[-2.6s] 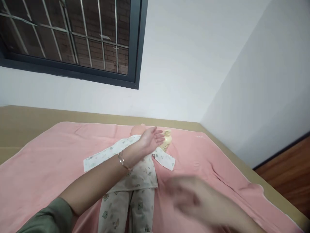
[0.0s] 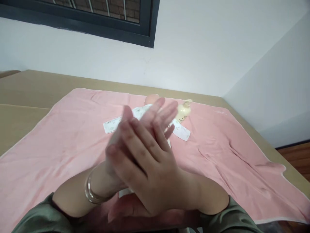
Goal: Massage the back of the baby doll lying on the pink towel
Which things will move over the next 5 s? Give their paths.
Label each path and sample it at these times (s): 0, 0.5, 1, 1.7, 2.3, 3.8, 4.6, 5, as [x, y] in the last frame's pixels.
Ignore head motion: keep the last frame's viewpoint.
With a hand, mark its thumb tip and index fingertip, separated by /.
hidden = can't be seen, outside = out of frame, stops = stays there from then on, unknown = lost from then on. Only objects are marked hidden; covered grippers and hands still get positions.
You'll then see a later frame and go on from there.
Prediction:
baby doll in white patterned pajamas: [142, 142] [142, 142] [148, 142] [148, 143] [148, 142] [148, 143] [148, 146] [148, 147]
left hand: [134, 113]/[152, 108] [132, 99]/[151, 101] [142, 111]/[146, 108] [142, 113]/[147, 110] [134, 103]/[145, 107] [146, 110]/[147, 112] stops
right hand: [116, 188]/[106, 142] [135, 133]/[139, 115] [148, 116]/[152, 107] [148, 119]/[142, 115] [148, 114]/[147, 108] [151, 112]/[154, 112] [151, 110]/[155, 114] [151, 111]/[157, 112]

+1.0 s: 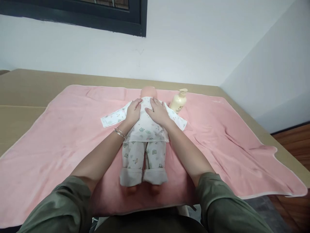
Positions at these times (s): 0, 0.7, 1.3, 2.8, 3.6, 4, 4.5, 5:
left hand: [139, 103]/[143, 100] [139, 105]/[144, 102] [130, 95]/[142, 100] [143, 102]/[144, 105] stops
right hand: [145, 108]/[148, 99] [145, 111]/[140, 108] [145, 106]/[143, 101] [148, 104]/[151, 104] [148, 102]/[152, 106] [148, 102]/[154, 104] [148, 101]/[151, 104] [148, 105]/[150, 107]

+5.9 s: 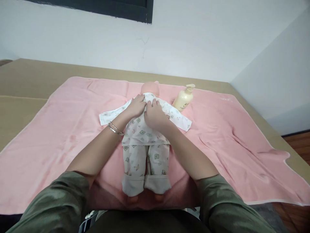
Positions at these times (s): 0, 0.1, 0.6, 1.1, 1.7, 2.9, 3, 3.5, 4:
right hand: [147, 111]/[148, 102] [146, 113]/[146, 102] [149, 106]/[154, 100] [151, 98]/[156, 97] [150, 101]/[156, 98] [151, 108]/[153, 106] [150, 111]/[152, 106] [147, 108]/[152, 99] [149, 99]/[151, 88]

